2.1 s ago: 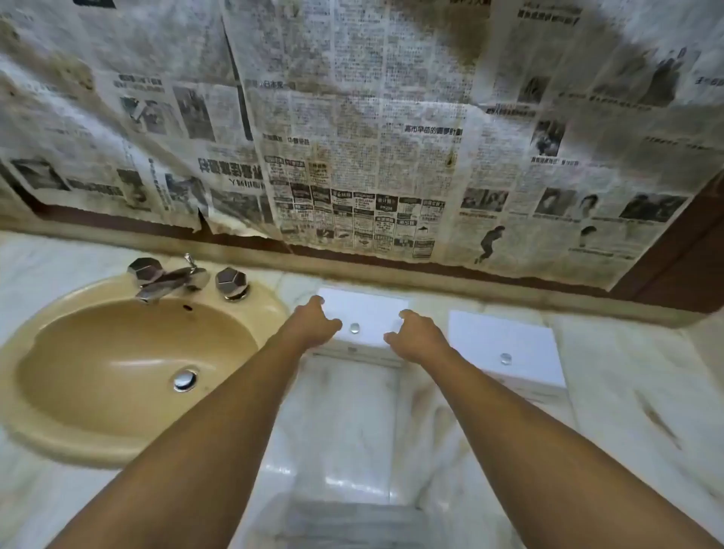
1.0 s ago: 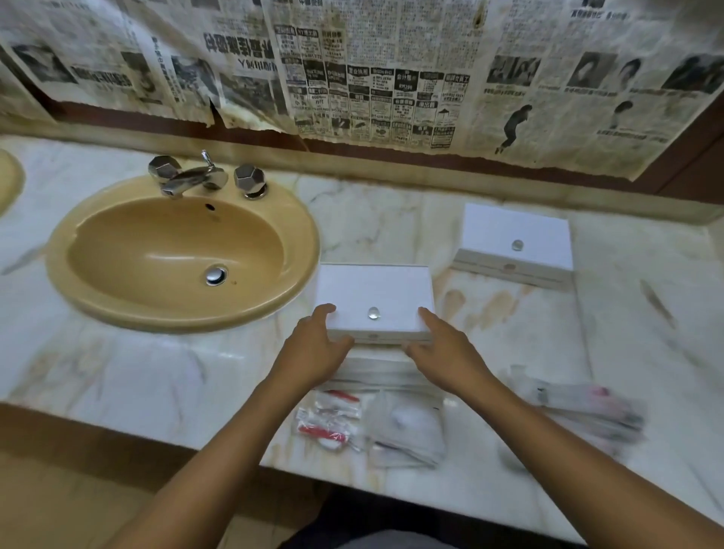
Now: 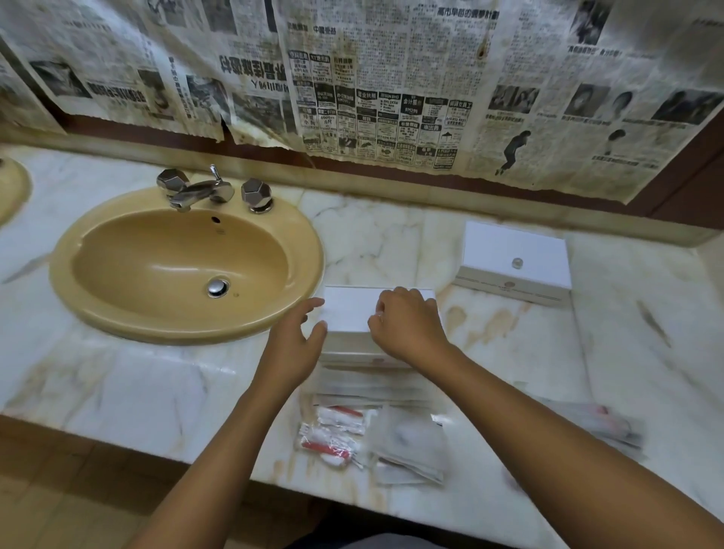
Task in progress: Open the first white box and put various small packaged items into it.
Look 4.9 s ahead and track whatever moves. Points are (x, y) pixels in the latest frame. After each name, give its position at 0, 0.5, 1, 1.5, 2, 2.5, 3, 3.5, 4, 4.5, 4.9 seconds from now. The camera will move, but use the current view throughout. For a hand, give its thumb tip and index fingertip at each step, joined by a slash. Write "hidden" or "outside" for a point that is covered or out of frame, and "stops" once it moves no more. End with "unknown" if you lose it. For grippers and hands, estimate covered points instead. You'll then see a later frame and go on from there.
white hinged box: (364, 328) (360, 316) (380, 311) (379, 311) (380, 311) (379, 308) (370, 312) (372, 312) (373, 312) (377, 307) (378, 306)
long translucent packet: (368, 379) (368, 379) (368, 379) (357, 382) (359, 383) (360, 374) (365, 293) (362, 295) (356, 303) (368, 303) (376, 310)
left hand: (322, 316)/(326, 297) (333, 267)/(333, 276) (324, 285)/(333, 288) (316, 313)/(324, 282) (319, 314)/(324, 285) (318, 311)/(323, 282) (321, 311)/(334, 294) (319, 310)/(315, 282) (319, 311)/(314, 280) (321, 311)/(322, 283) (319, 313)/(320, 288)
right hand: (379, 310)/(383, 313) (355, 276)/(357, 265) (381, 371)/(372, 375) (393, 379)/(378, 384) (377, 390)/(379, 389) (384, 366)/(382, 374) (398, 292)/(388, 300) (385, 282)/(373, 283) (379, 294)/(373, 298) (342, 308)/(367, 328) (346, 318)/(347, 309)

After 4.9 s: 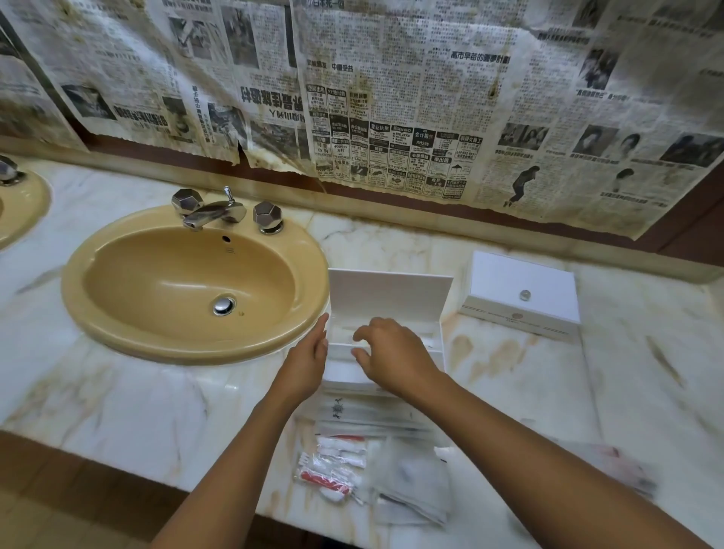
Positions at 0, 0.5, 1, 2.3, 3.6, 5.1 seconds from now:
long translucent packet with logo: (368, 412) (356, 416) (360, 406) (371, 332) (380, 340) (380, 340)
long translucent packet: hidden hidden hidden (374, 418) (345, 416) (369, 311)
right hand: (351, 346)/(353, 335) (388, 407)/(383, 420) (396, 402)/(386, 411) (390, 333)/(389, 335) (370, 406)/(375, 418) (399, 309)/(387, 313)

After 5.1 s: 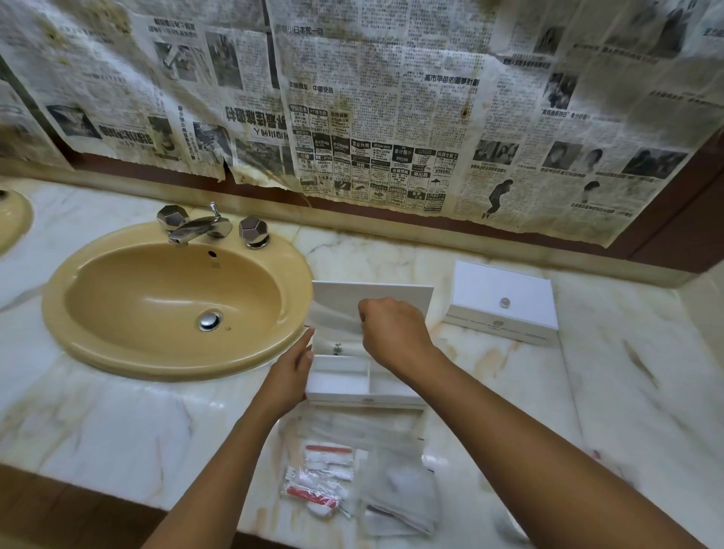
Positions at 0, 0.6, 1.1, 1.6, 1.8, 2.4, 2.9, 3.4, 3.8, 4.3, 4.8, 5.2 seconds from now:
long translucent packet: (353, 323) (353, 342) (367, 348) (370, 350) (370, 350) (370, 350) hidden hidden hidden hidden hidden hidden
long translucent packet: (360, 432) (360, 432) (360, 432) (360, 432) (360, 432) (344, 421) (359, 348) (353, 341) (355, 342) (372, 348) stops
small frosted sachet with white contents: (402, 484) (402, 484) (402, 484) (402, 484) (402, 484) (402, 484) (402, 484) (402, 484) (402, 484) (402, 484) (402, 484) (390, 468)
right hand: (382, 320)/(371, 323) (367, 340)/(367, 342) (312, 352)/(329, 358) (349, 397)/(341, 395) (373, 428)/(367, 436) (376, 418)/(370, 427) (382, 340)/(381, 350) (377, 339)/(372, 345) (368, 342)/(367, 347) (322, 346)/(336, 358) (368, 421)/(363, 403) (389, 484)/(380, 424)

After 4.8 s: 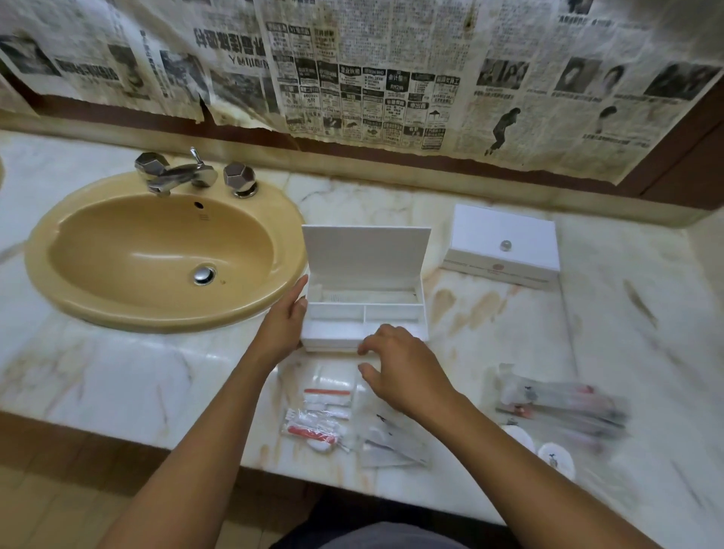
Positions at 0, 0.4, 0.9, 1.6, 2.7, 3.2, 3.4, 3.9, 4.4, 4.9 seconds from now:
small frosted sachet with white contents: (394, 426) (386, 405) (374, 369) (322, 324) (328, 320) (328, 320) (333, 325) stops
small frosted sachet with logo: hidden hidden (391, 418) (391, 418) (391, 418) (391, 418) (391, 418) (390, 412) (385, 408) (366, 356)
right hand: (363, 363)/(358, 346) (385, 421)/(376, 367) (389, 359)/(366, 345) (333, 326)/(329, 332) (303, 340)/(320, 328) (308, 316)/(320, 345) (354, 334)/(357, 357) (379, 399)/(386, 379) (371, 412)/(378, 400) (354, 352)/(349, 352)

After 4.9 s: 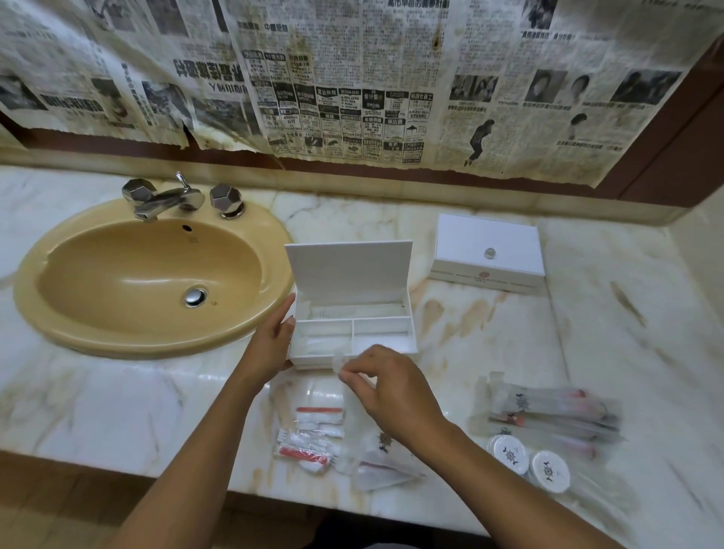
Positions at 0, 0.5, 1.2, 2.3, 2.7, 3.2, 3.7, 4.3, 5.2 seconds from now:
small frosted sachet with logo: (353, 374) (313, 332) (317, 338) (323, 343) (323, 343) (323, 343) hidden hidden hidden
small frosted sachet with logo: (386, 455) (386, 455) (386, 455) (382, 449) (382, 444) (356, 380) (305, 336) (311, 342) (318, 343)
small frosted sachet with pink item: (382, 475) (382, 475) (382, 475) (382, 475) (382, 475) (382, 475) (382, 475) (382, 475) (365, 460)
right hand: (341, 370)/(337, 370) (308, 328)/(315, 333) (292, 345)/(309, 363) (374, 443)/(365, 434) (370, 446)/(367, 430) (349, 375)/(345, 376) (314, 335)/(309, 342) (305, 347)/(313, 353) (366, 457)/(361, 423)

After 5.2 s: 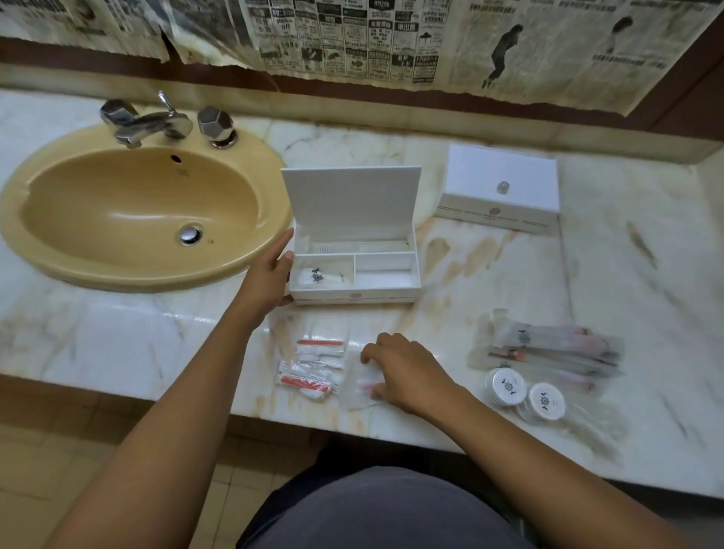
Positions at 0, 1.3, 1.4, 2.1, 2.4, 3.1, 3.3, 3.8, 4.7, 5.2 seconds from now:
small frosted sachet with pink item: (365, 387) (345, 301) (330, 271) (309, 276) (314, 279) (325, 276) (325, 276) (325, 276) hidden hidden
small clear sachet of cotton: hidden (374, 383) (374, 383) (374, 383) (374, 383) (374, 383) (369, 380) (357, 358) (295, 274) (305, 274)
left hand: (289, 250)/(291, 225) (289, 248)/(294, 223) (288, 248)/(293, 222) (289, 248)/(293, 224) (288, 248)/(292, 226) (289, 247)/(293, 224) (288, 251)/(290, 226) (290, 264)/(301, 240) stops
right hand: (366, 386)/(361, 354) (349, 296)/(348, 310) (336, 270)/(330, 278) (311, 281)/(309, 282) (274, 315)/(303, 300) (339, 348)/(341, 316) (364, 384)/(359, 338) (379, 355)/(363, 339) (313, 271)/(310, 272) (276, 300)/(310, 301)

